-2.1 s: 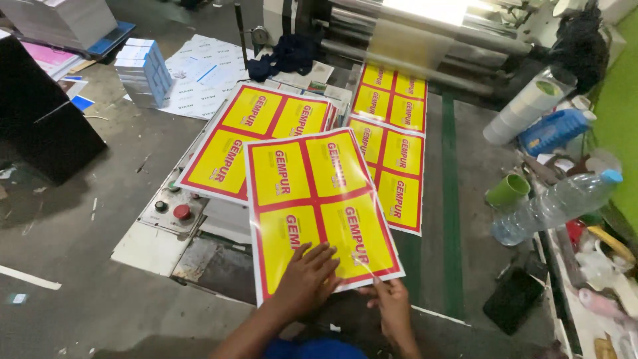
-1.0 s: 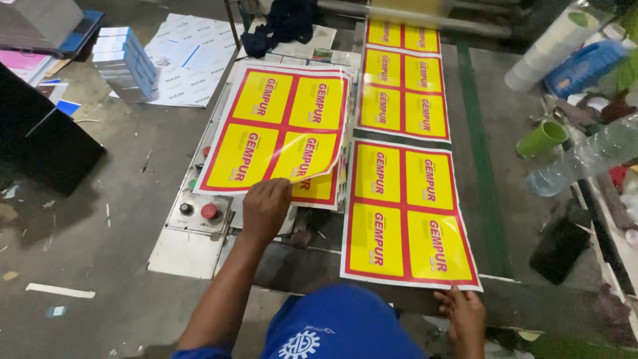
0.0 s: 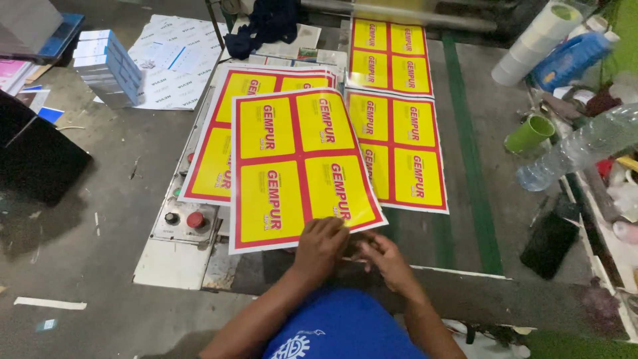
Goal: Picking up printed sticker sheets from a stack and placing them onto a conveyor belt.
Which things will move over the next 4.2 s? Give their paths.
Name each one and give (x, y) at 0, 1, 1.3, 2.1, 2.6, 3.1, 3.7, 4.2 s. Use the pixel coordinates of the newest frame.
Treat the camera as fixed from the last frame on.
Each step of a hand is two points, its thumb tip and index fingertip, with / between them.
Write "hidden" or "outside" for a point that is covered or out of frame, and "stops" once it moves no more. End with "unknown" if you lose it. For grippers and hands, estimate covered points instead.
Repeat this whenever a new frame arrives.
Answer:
yellow and red GEMPUR sticker sheet: (301, 160) (398, 205) (394, 204) (393, 145) stops
yellow and red GEMPUR sticker sheet: (221, 140) (265, 131) (265, 132) (270, 139) (308, 169) (384, 184) (398, 203) (393, 167)
yellow and red GEMPUR sticker sheet: hidden hidden hidden (270, 73) (270, 73) (270, 73) (272, 124) (271, 128)
left hand: (345, 241)/(344, 231) (276, 206)/(277, 195) (277, 199)/(273, 196) (288, 210)/(286, 199) (350, 249)/(347, 235) (288, 216)/(280, 195) (278, 194)/(275, 190) (275, 191)/(275, 185)
right hand: (368, 243)/(363, 234) (448, 280)/(447, 276) (440, 282)/(438, 278) (418, 243)/(414, 237) (374, 237)/(368, 234) (444, 266)/(442, 262) (449, 281)/(447, 277) (441, 240)/(437, 237)

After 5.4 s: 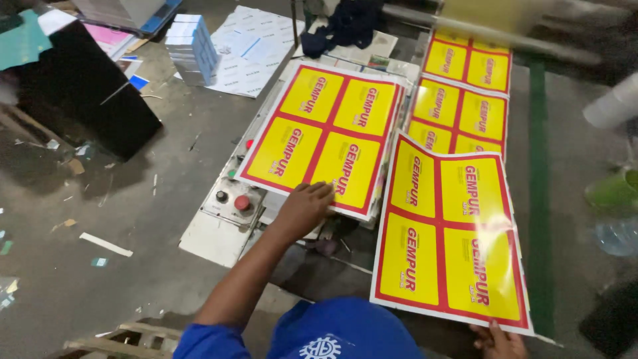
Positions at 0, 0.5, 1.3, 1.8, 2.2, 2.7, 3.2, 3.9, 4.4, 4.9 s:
yellow and red GEMPUR sticker sheet: (444, 225) (451, 233) (486, 62) stops
yellow and red GEMPUR sticker sheet: (326, 130) (333, 128) (359, 155) (398, 186) (450, 229) (446, 236) (452, 205) (537, 60) stops
yellow and red GEMPUR sticker sheet: hidden hidden (330, 116) (330, 116) (330, 116) (370, 124) (365, 133) (349, 122) (396, 166) (451, 208)
yellow and red GEMPUR sticker sheet: hidden hidden hidden hidden hidden hidden hidden (350, 160) (301, 172) (357, 143)
left hand: (332, 215)/(332, 196) (330, 196)/(327, 194) (373, 244)/(372, 236) (371, 243)/(370, 230) (335, 218)/(331, 200) (328, 198)/(327, 192) (328, 210)/(328, 206) (310, 168)/(305, 166) (384, 263)/(393, 248) (338, 217)/(325, 185)
right hand: (491, 324)/(496, 308) (481, 335)/(481, 329) (434, 283)/(431, 273) (438, 280)/(435, 273) (490, 328)/(489, 323) (477, 337)/(475, 331) (483, 294)/(477, 292) (444, 281)/(441, 271) (402, 258)/(399, 249) (458, 279)/(483, 269)

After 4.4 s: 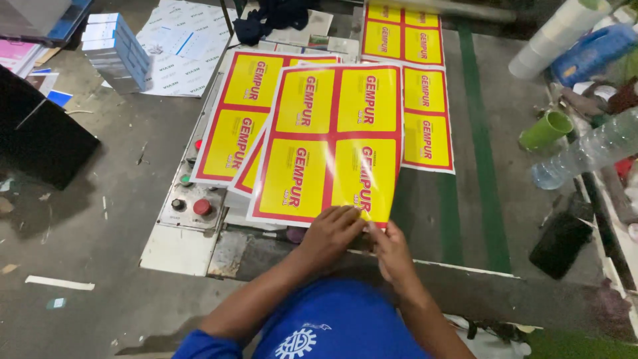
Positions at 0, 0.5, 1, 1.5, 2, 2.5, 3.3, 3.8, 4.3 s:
yellow and red GEMPUR sticker sheet: (332, 138) (402, 171) (415, 169) (417, 145) (426, 111) outside stops
yellow and red GEMPUR sticker sheet: (254, 165) (306, 124) (290, 109) (308, 112) (322, 110) (393, 110) (425, 160) (429, 128) (458, 6)
yellow and red GEMPUR sticker sheet: (244, 110) (244, 110) (244, 110) (244, 110) (244, 110) (244, 110) (244, 110) (294, 99) (304, 90)
left hand: (353, 237)/(359, 221) (302, 202)/(284, 173) (304, 200)/(291, 173) (306, 202)/(309, 187) (307, 204)/(309, 191) (354, 208)/(355, 196) (310, 203)/(304, 184) (301, 182)/(301, 176) (310, 182)/(308, 175)
right hand: (371, 228)/(366, 221) (424, 237)/(445, 223) (451, 251)/(459, 245) (445, 213)/(447, 210) (440, 178)/(456, 177) (377, 213)/(367, 202) (452, 253)/(451, 247) (433, 221)/(429, 218) (413, 209)/(408, 205)

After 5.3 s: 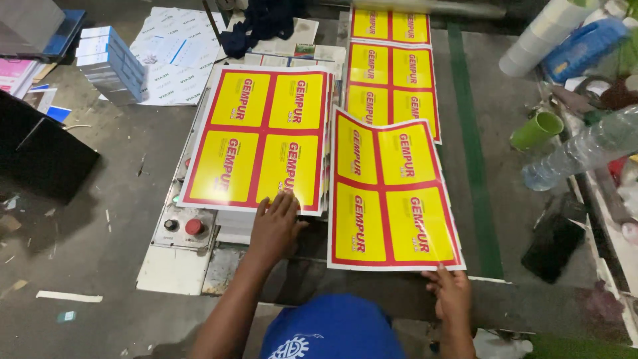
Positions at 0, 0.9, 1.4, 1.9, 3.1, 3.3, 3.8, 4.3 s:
yellow and red GEMPUR sticker sheet: (386, 189) (386, 50) stops
yellow and red GEMPUR sticker sheet: (263, 132) (261, 137) (299, 169) (354, 183) (386, 143) stops
yellow and red GEMPUR sticker sheet: hidden hidden (233, 137) (233, 137) (267, 136) (296, 158) (332, 177) (399, 203)
left hand: (304, 222)/(293, 200) (282, 203)/(279, 197) (357, 253)/(353, 245) (301, 218)/(299, 207) (294, 214)/(290, 208) (338, 238)/(335, 234) (333, 237)/(329, 222) (289, 221)/(283, 203)
right hand: (441, 265)/(439, 259) (436, 232)/(432, 228) (367, 248)/(360, 242) (426, 258)/(424, 252) (425, 256)/(424, 248) (390, 259)/(386, 248) (399, 253)/(396, 245) (452, 281)/(449, 277)

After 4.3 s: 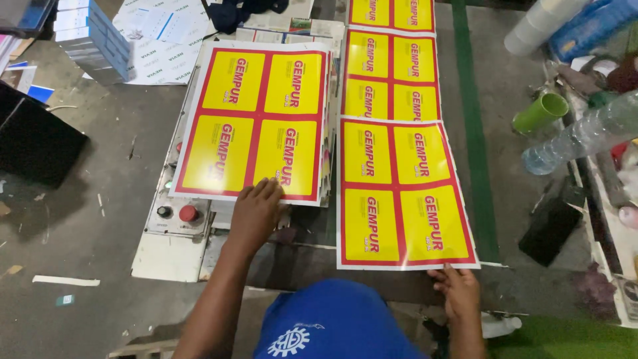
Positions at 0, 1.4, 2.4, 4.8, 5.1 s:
yellow and red GEMPUR sticker sheet: (397, 187) (392, 132) (392, 132) hidden hidden
yellow and red GEMPUR sticker sheet: (258, 117) (310, 154) (404, 199) (372, 85) (372, 85)
yellow and red GEMPUR sticker sheet: hidden (227, 113) (260, 119) (385, 202) (377, 190)
left hand: (284, 206)/(278, 188) (355, 245)/(351, 231) (277, 199)/(275, 190) outside/(466, 355) (430, 304)/(455, 295)
right hand: (447, 264)/(444, 259) (367, 241)/(359, 234) (446, 276)/(447, 269) (444, 275)/(442, 271) (435, 259)/(436, 255)

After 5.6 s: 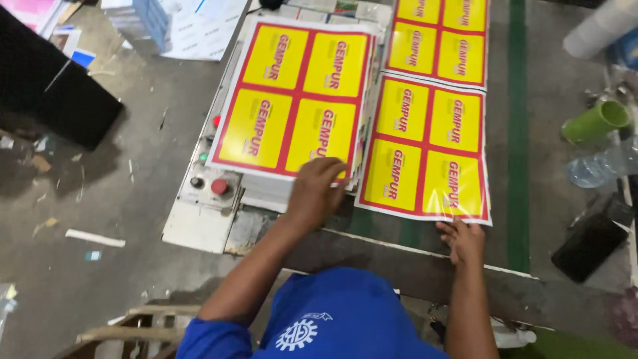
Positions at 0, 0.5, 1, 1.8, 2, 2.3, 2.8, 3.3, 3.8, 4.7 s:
yellow and red GEMPUR sticker sheet: (426, 148) (476, 14) (476, 14) (476, 14) (476, 14) (476, 14) (476, 14) hidden hidden hidden
yellow and red GEMPUR sticker sheet: (297, 96) (310, 88) (361, 116) (443, 181) (437, 181) (442, 157) (442, 85) stops
yellow and red GEMPUR sticker sheet: hidden hidden (266, 78) (310, 82) (312, 81) (316, 87) (317, 85) (361, 115) (441, 171) (439, 137)
left hand: (347, 182)/(344, 166) (314, 180)/(318, 169) (380, 223)/(388, 198) (311, 170)/(313, 162) (315, 159)/(314, 152) (323, 169)/(321, 162) (316, 162)/(318, 151) (371, 217)/(374, 200) (319, 186)/(315, 156) (315, 218)/(324, 203)
right hand: (456, 218)/(456, 213) (439, 232)/(435, 224) (388, 219)/(379, 214) (481, 273)/(481, 267) (470, 274)/(470, 268) (462, 243)/(462, 239) (466, 189)/(461, 187) (399, 207)/(398, 202) (484, 263)/(488, 252) (471, 208)/(469, 203)

